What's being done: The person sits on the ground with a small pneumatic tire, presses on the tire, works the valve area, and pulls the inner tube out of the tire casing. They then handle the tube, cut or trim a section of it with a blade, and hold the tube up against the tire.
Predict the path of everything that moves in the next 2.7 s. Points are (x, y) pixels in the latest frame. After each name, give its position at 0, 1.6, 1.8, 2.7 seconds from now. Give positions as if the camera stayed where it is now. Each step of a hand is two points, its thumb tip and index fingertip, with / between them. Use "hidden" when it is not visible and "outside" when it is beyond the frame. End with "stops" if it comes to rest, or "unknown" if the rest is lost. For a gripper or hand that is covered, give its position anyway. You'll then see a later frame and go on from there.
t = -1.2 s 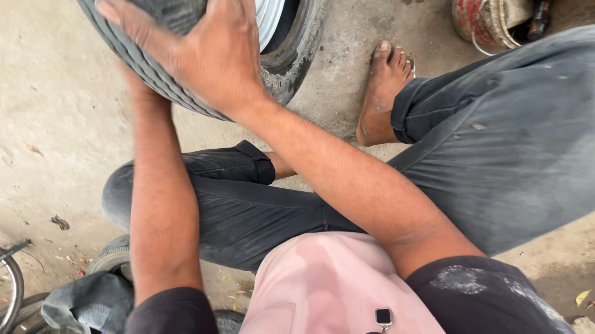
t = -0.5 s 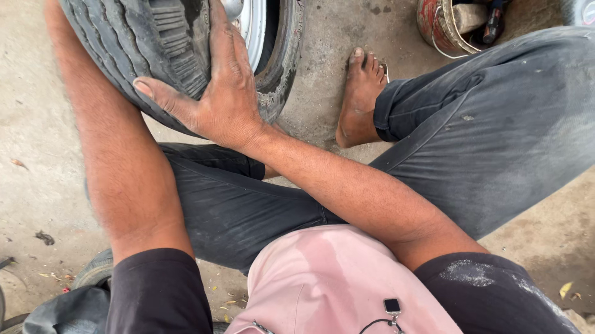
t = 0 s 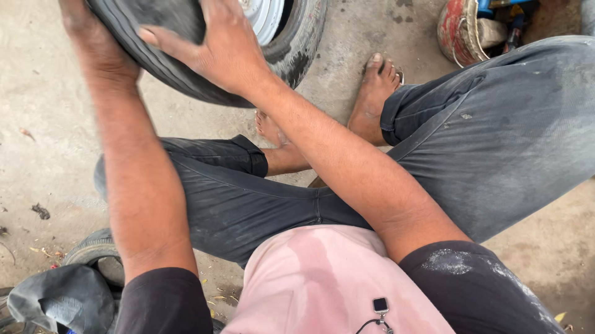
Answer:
small tire on a white wheel rim: (218, 32) (301, 17) (293, 12) outside
right hand: (156, 43)/outside outside/(389, 7) outside/(381, 6) outside

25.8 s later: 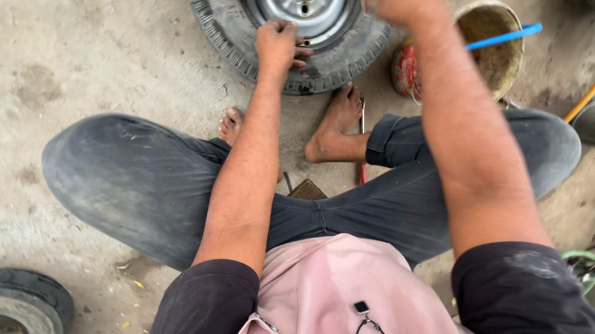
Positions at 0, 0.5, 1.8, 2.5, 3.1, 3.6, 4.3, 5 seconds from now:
small tire on a white wheel rim: (297, 28) (278, 18) (313, 22) (313, 22) (313, 22) (313, 22) (313, 22) (304, 47)
steel tire lever with red handle: (363, 139) hidden hidden (369, 92) (376, 125) (376, 108) (400, 110) hidden
left hand: (295, 16)/(300, 20) (279, 32)/(282, 30) (245, 38)/(243, 19) (297, 68)/(289, 36) (287, 93)/(272, 70) (389, 152)/(369, 143) (246, 122)/(256, 130) (227, 111)/(245, 118)

